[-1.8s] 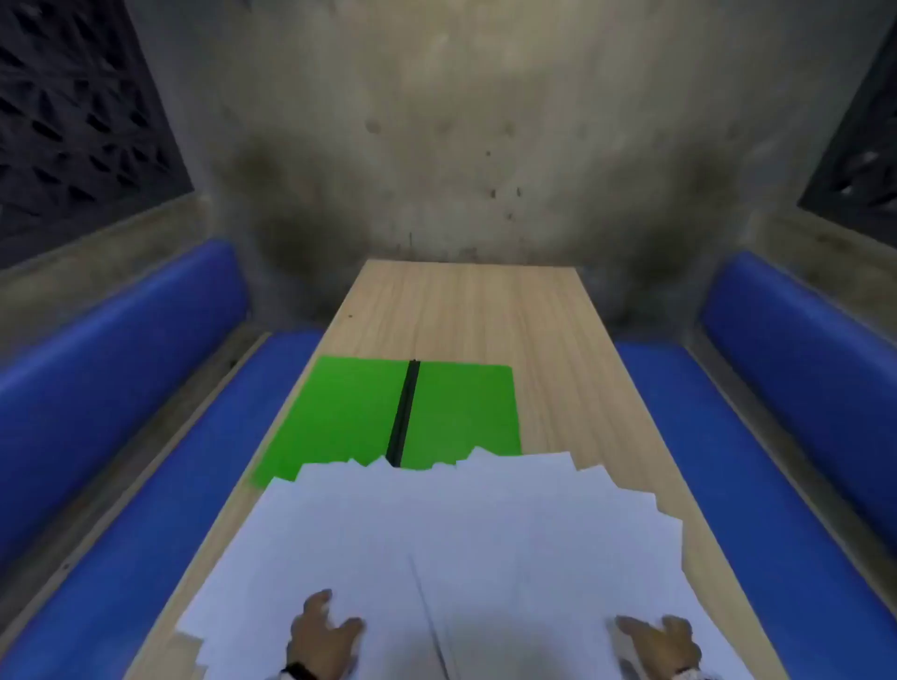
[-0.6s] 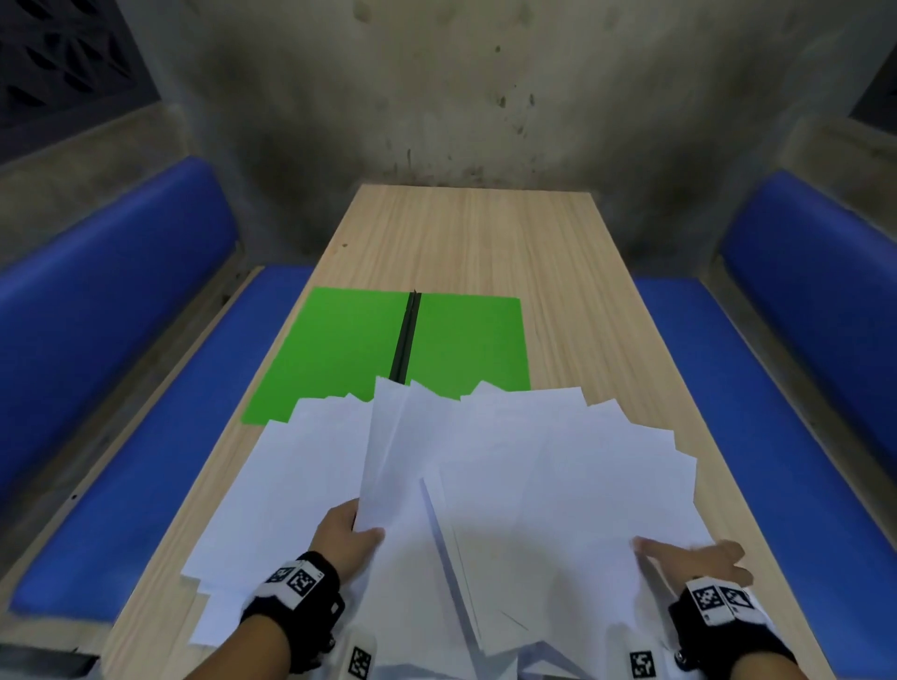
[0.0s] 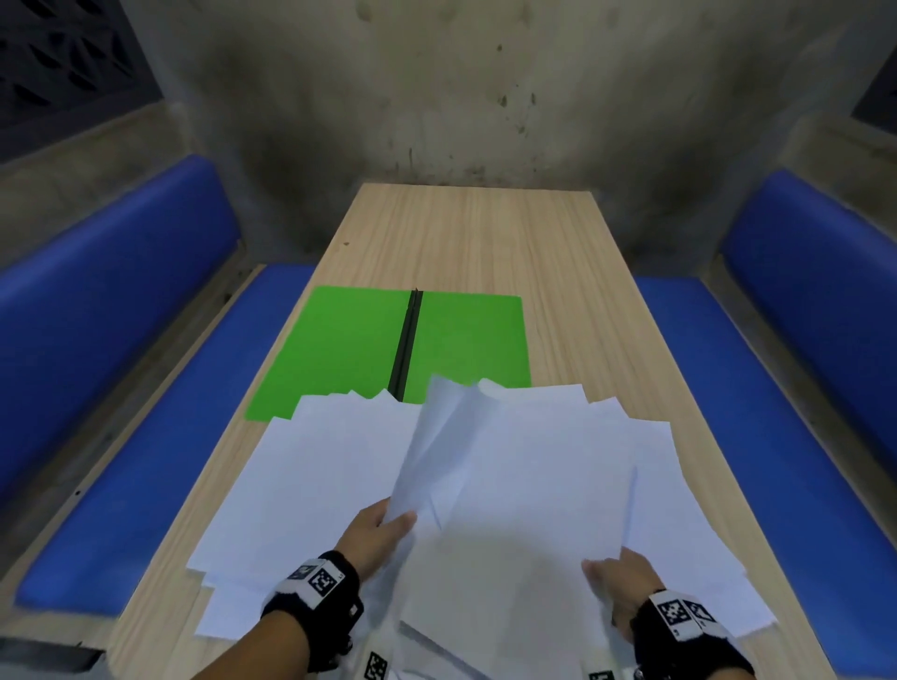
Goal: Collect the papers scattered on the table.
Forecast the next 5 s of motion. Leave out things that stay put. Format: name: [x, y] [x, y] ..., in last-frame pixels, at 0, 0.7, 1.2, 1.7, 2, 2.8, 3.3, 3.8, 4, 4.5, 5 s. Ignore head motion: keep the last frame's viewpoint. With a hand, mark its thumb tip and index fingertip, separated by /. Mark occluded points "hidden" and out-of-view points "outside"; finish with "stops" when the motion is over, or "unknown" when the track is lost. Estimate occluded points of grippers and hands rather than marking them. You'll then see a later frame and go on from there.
stack of white papers: [512, 526] [526, 529] [489, 511] [497, 485] [504, 436] [533, 441] [574, 479] [580, 479] [578, 475] [577, 478] [566, 474]
fanned bunch of white sheets: hidden hidden hidden hidden hidden hidden [354, 499] [353, 500] [386, 524] [386, 499] [402, 478]
left hand: [417, 515]/[420, 512] [443, 483]/[437, 482] [385, 514]/[376, 509] [327, 472]/[326, 456] [413, 432]/[427, 430] [450, 501]/[460, 471] [331, 546]/[265, 569] [295, 532]/[284, 548] [335, 523]/[323, 529] [371, 526]/[307, 521] [397, 529]/[381, 520]
right hand: [582, 568]/[586, 557] [588, 579]/[591, 561] [574, 546]/[626, 551] [606, 492]/[604, 488] [571, 450]/[563, 438] [582, 490]/[577, 463] [608, 545]/[616, 533] [602, 540]/[610, 541] [614, 545]/[627, 543] [604, 542]/[622, 536] [603, 544]/[616, 536]

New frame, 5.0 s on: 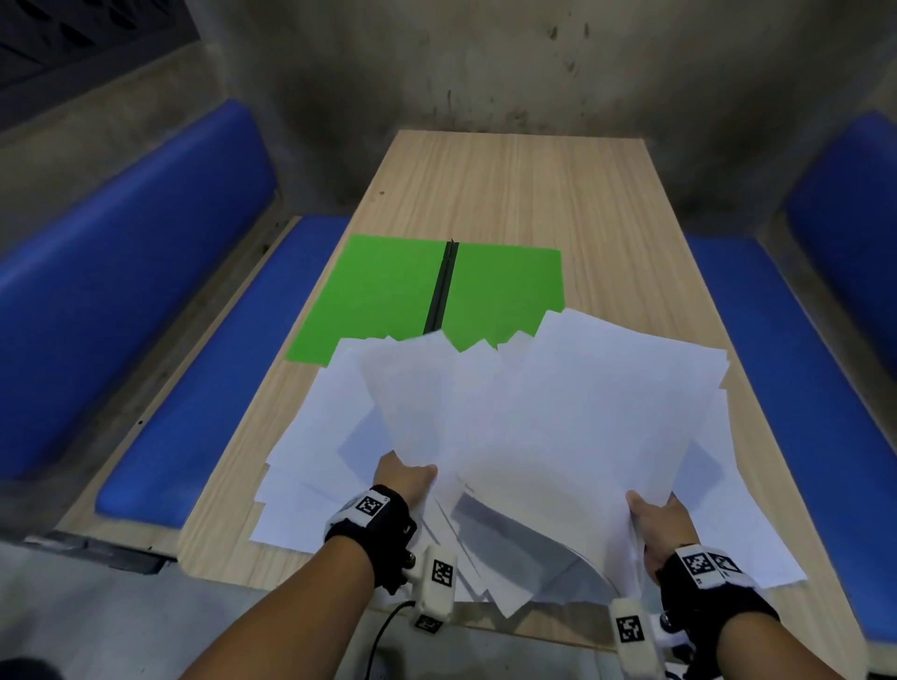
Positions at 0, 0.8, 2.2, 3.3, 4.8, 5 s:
stack of white papers: [596, 428] [588, 451] [533, 439] [567, 331] [546, 409] [610, 382]
fanned bunch of white sheets: [435, 421] [324, 280] [366, 385] hidden hidden hidden
left hand: [429, 465]/[414, 458] [279, 332]/[282, 339] [321, 412]/[313, 408] [473, 360]/[464, 333] [473, 429]/[462, 393] [412, 462]/[379, 425]
right hand: [630, 494]/[643, 488] [640, 497]/[642, 481] [633, 467]/[634, 472] [741, 358]/[673, 319] [586, 446]/[590, 460] [636, 443]/[627, 444]

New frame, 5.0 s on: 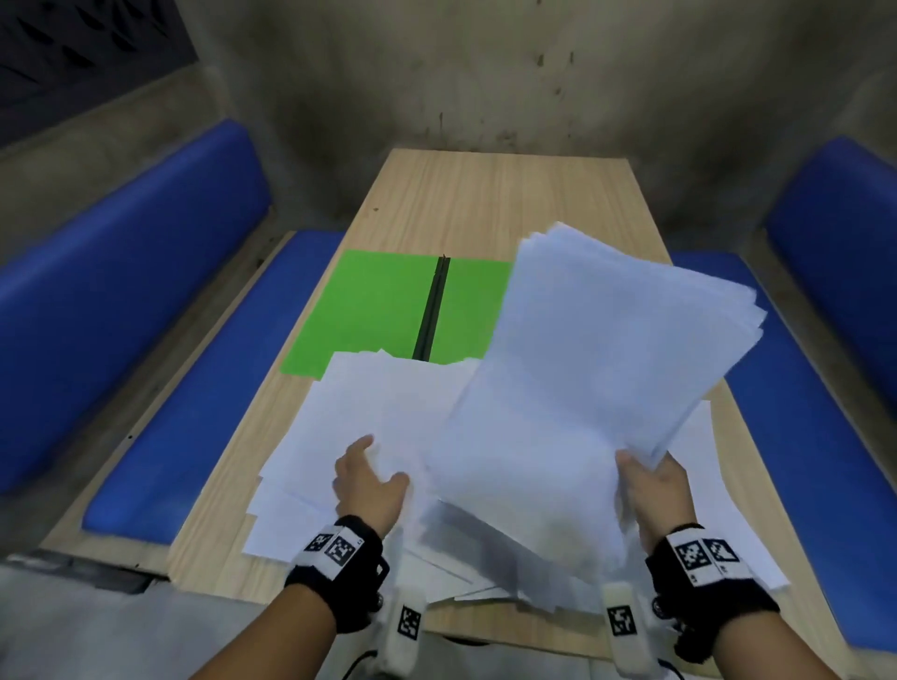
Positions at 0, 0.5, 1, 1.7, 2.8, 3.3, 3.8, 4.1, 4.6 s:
stack of white papers: [596, 393] [555, 464] [554, 466] [556, 468] [550, 476] [556, 479] [520, 501] [520, 500] [499, 432]
few white sheets: hidden [380, 437] [385, 437] [416, 437] [352, 354] [438, 405] hidden hidden hidden
left hand: [404, 472]/[372, 436] [390, 465]/[309, 487] [340, 470]/[326, 473] [412, 473]/[397, 476] [265, 362]/[280, 356] [365, 431]/[354, 416] [455, 507]/[443, 488] [455, 561]/[463, 536] [383, 433]/[383, 409]
right hand: [622, 452]/[613, 452] [607, 509]/[608, 499] [607, 507]/[606, 500] [607, 508]/[604, 504] [609, 515]/[606, 511] [596, 510]/[593, 501] [586, 488]/[596, 494] [600, 480]/[583, 508] [616, 452]/[612, 460]

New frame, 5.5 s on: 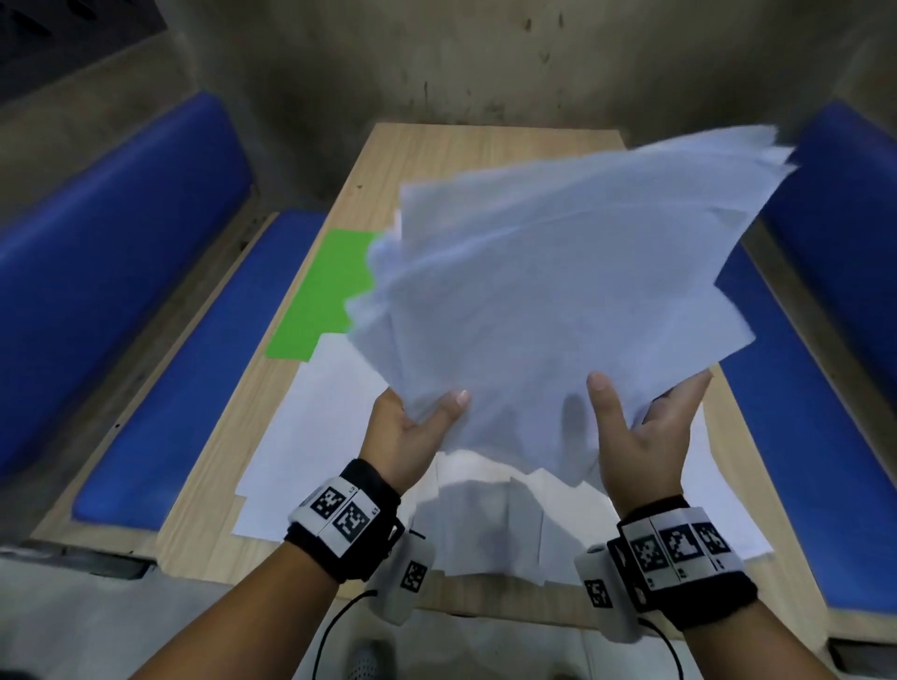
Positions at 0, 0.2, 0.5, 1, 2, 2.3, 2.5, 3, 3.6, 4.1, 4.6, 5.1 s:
stack of white papers: [554, 301] [539, 394] [540, 403] [428, 419] [443, 478] [445, 474] [430, 451] [420, 445] [508, 414] [512, 386] [534, 354] [532, 357]
few white sheets: hidden hidden hidden [609, 454] [586, 466] [577, 457] [597, 450] [623, 437] hidden hidden hidden hidden
left hand: [460, 394]/[460, 383] [468, 410]/[460, 383] [465, 416]/[458, 393] [362, 421]/[368, 420] [373, 468]/[367, 460] [371, 466]/[372, 464] [345, 466]/[344, 463] [313, 457]/[312, 449] [379, 418]/[382, 419] [395, 351]/[445, 383] [454, 412]/[445, 370] [461, 421]/[454, 385]
right hand: [593, 375]/[656, 334] [586, 379]/[656, 337] [598, 381]/[661, 337] [649, 465]/[705, 457] [619, 488]/[665, 474] [624, 479]/[622, 475] [675, 467]/[660, 460] [695, 482]/[701, 478] [618, 448]/[614, 430] [573, 433]/[578, 411] [553, 417]/[572, 390] [551, 424]/[579, 384]

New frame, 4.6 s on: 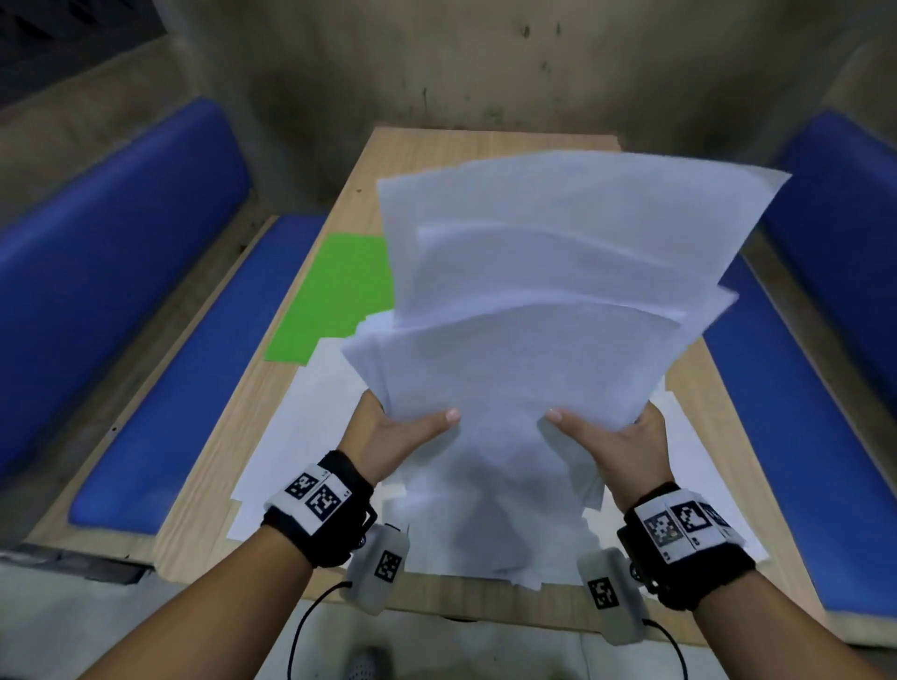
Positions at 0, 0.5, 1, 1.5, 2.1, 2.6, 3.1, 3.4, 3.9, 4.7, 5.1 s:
stack of white papers: [533, 358] [530, 361] [533, 409] [638, 393] [630, 417] [629, 417] [575, 428] [575, 426] [563, 430] [515, 392] [536, 334]
few white sheets: hidden hidden hidden hidden [470, 410] [454, 390] [414, 445] hidden hidden hidden hidden
left hand: [453, 415]/[444, 373] [460, 424]/[452, 389] [456, 413]/[450, 383] [442, 449]/[426, 419] [504, 490]/[499, 491] [408, 452]/[404, 453] [455, 562]/[457, 544] [361, 479]/[367, 465] [450, 467]/[445, 466] [440, 429]/[447, 431] [456, 399]/[451, 379]
right hand: [551, 420]/[570, 393] [550, 427]/[577, 387] [560, 420]/[631, 359] [658, 448]/[664, 442] [637, 483]/[644, 494] [629, 474]/[634, 496] [587, 482]/[596, 488] [597, 481]/[615, 489] [592, 481]/[608, 485] [587, 425]/[577, 395] [602, 402]/[601, 387]

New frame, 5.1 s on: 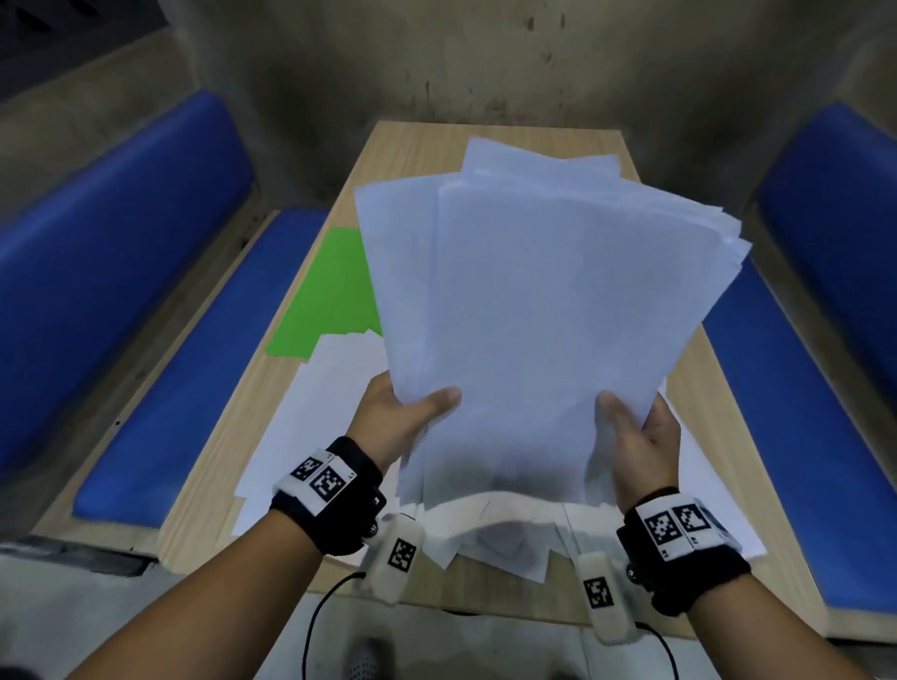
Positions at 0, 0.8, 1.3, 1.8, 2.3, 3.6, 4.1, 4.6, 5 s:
stack of white papers: [540, 329] [552, 379] [586, 384] [570, 437] [593, 421] [601, 423] [607, 425] [589, 428] [585, 427]
loose white sheets: [320, 414] [320, 414] [320, 414] [367, 444] [350, 445] [350, 402] [400, 436] [420, 453] [402, 466]
left hand: [459, 394]/[454, 374] [477, 411]/[449, 362] [409, 440]/[397, 389] [340, 452]/[303, 419] [344, 486]/[310, 508] [261, 406]/[281, 387] [353, 399]/[371, 379] [417, 434]/[444, 368] [411, 404]/[413, 402]
right hand: [605, 397]/[605, 383] [618, 388]/[662, 342] [600, 420]/[604, 423] [608, 478]/[613, 480] [611, 470]/[642, 488] [608, 463]/[644, 491] [610, 470]/[627, 495] [612, 474]/[634, 491] [612, 469]/[638, 486]

